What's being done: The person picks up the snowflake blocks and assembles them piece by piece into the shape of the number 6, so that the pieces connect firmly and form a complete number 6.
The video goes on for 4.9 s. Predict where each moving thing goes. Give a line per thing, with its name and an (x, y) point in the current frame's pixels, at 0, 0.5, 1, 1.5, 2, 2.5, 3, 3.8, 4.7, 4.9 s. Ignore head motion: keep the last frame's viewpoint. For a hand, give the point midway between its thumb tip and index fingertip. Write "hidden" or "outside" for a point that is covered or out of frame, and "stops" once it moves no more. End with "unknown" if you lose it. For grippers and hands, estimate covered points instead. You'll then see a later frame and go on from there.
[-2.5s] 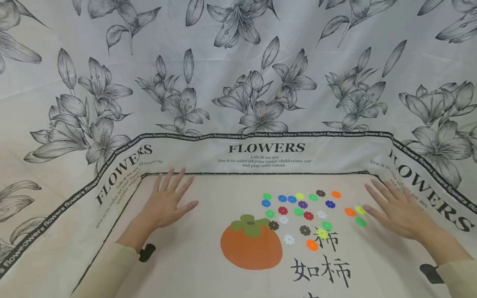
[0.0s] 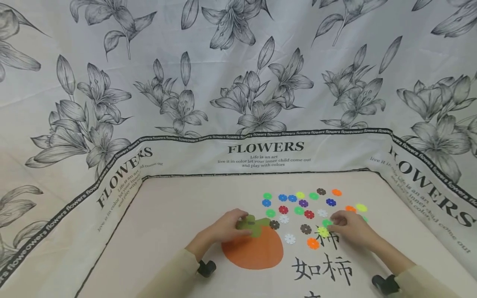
brown snowflake block: (274, 224) (274, 224) (274, 224) (275, 224) (273, 223) (265, 217) (255, 212) (254, 217) stops
green snowflake block: (327, 223) (327, 223) (327, 222) (328, 222) (326, 219) (310, 216) (286, 216) (267, 217) (260, 221) (259, 221)
left hand: (258, 223) (271, 223) (280, 224) (280, 224) (280, 225) (273, 219) (262, 214) (261, 219) stops
right hand: (335, 222) (335, 222) (336, 222) (336, 221) (331, 220) (314, 213) (292, 212) (274, 213) (267, 218) (266, 219)

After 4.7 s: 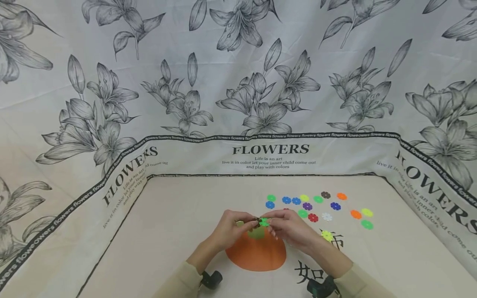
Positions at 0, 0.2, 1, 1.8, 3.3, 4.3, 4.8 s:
white snowflake block: (293, 242) (293, 242) (293, 242) (291, 242) (268, 220) (265, 223) (263, 223)
left hand: (266, 223) (266, 224) (260, 220) stops
right hand: (270, 220) (270, 221) (288, 219) (298, 239) (275, 218) (271, 220) (268, 220)

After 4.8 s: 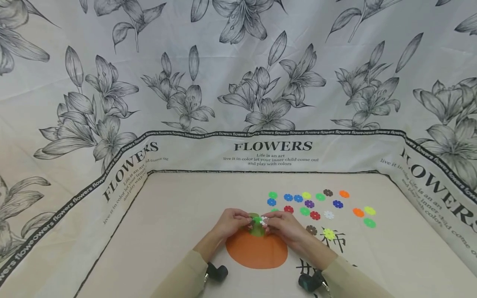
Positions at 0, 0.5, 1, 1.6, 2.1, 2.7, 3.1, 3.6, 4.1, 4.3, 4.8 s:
green snowflake block: (257, 220) (258, 220) (258, 219) (257, 218) (257, 218) (256, 218) (256, 217) (256, 219) (254, 218) (254, 219) (249, 227)
white snowflake block: (265, 221) (265, 220) (264, 219) (264, 217) (263, 215) (262, 214) (261, 213) (260, 215) (259, 216) (258, 216) (255, 222)
red snowflake block: (288, 209) (288, 209) (288, 209) (288, 209) (287, 209) (282, 207) (270, 212) (269, 215) (266, 216) (266, 216) (262, 221)
right hand: (270, 218) (271, 216) (273, 213) (298, 207) (297, 209) (290, 209) (280, 214) (277, 218) (275, 219) (275, 219) (269, 224)

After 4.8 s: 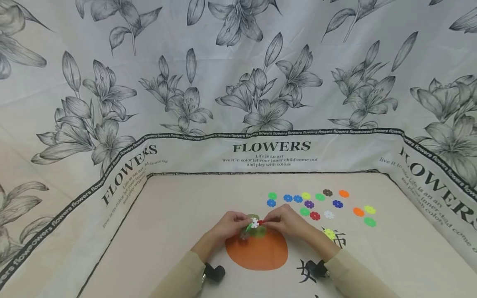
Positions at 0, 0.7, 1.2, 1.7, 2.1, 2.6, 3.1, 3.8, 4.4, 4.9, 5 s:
brown snowflake block: (244, 236) (255, 237) (252, 237) (249, 236) (249, 235) (248, 237) (256, 238) (261, 251) stops
green snowflake block: (249, 228) (253, 230) (252, 229) (250, 228) (250, 228) (249, 229) (254, 230) (256, 244) stops
white snowflake block: (254, 223) (253, 221) (253, 221) (251, 220) (252, 220) (251, 221) (253, 222) (251, 236) stops
red snowflake block: (261, 222) (258, 216) (258, 217) (257, 216) (257, 215) (256, 218) (257, 217) (252, 228) stops
green snowflake block: (274, 214) (274, 214) (274, 213) (271, 211) (265, 212) (262, 212) (261, 211) (253, 219) stops
right hand: (269, 224) (279, 212) (283, 213) (278, 211) (273, 209) (270, 211) (268, 208) (264, 217) (280, 202) (278, 204) (276, 206)

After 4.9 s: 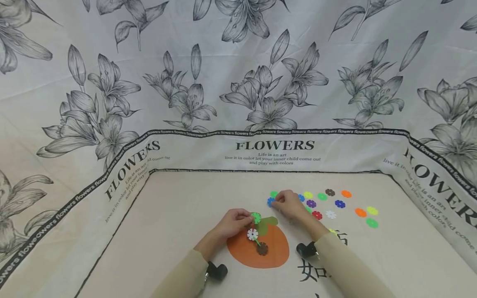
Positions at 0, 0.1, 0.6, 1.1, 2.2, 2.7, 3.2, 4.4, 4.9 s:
brown snowflake block: (262, 248) (262, 248) (262, 248) (257, 251) (263, 250) (263, 250) (263, 251) (264, 251) (271, 254)
white snowflake block: (253, 234) (253, 234) (252, 235) (248, 236) (253, 235) (252, 236) (252, 237) (253, 237) (257, 243)
red snowflake block: (254, 226) (254, 226) (254, 226) (251, 228) (254, 228) (253, 228) (254, 229) (254, 229) (255, 236)
blue snowflake block: (271, 202) (270, 204) (264, 216) (262, 218) (260, 215) (260, 215) (260, 216) (259, 218) (257, 221)
white snowflake block: hidden hidden hidden hidden (290, 220) (290, 218) (269, 212) (265, 213) (261, 215)
right hand: (280, 203) (278, 205) (274, 217) (271, 219) (294, 215) (295, 217) (279, 210) (275, 210) (271, 212)

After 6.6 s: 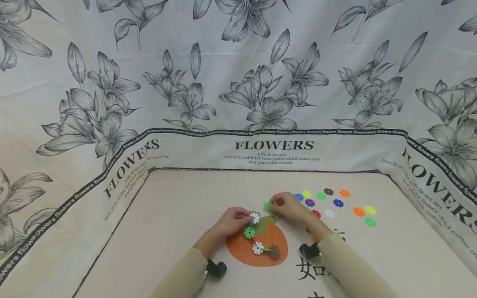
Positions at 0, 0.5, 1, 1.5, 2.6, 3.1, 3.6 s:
green snowflake block: (268, 207) (264, 215) stops
light blue snowflake block: (289, 196) (289, 196) (289, 196) (289, 196) (289, 197) (281, 200) (270, 210)
right hand: (276, 207) (273, 215) (269, 219) (268, 220) (296, 195) (286, 200) (278, 209)

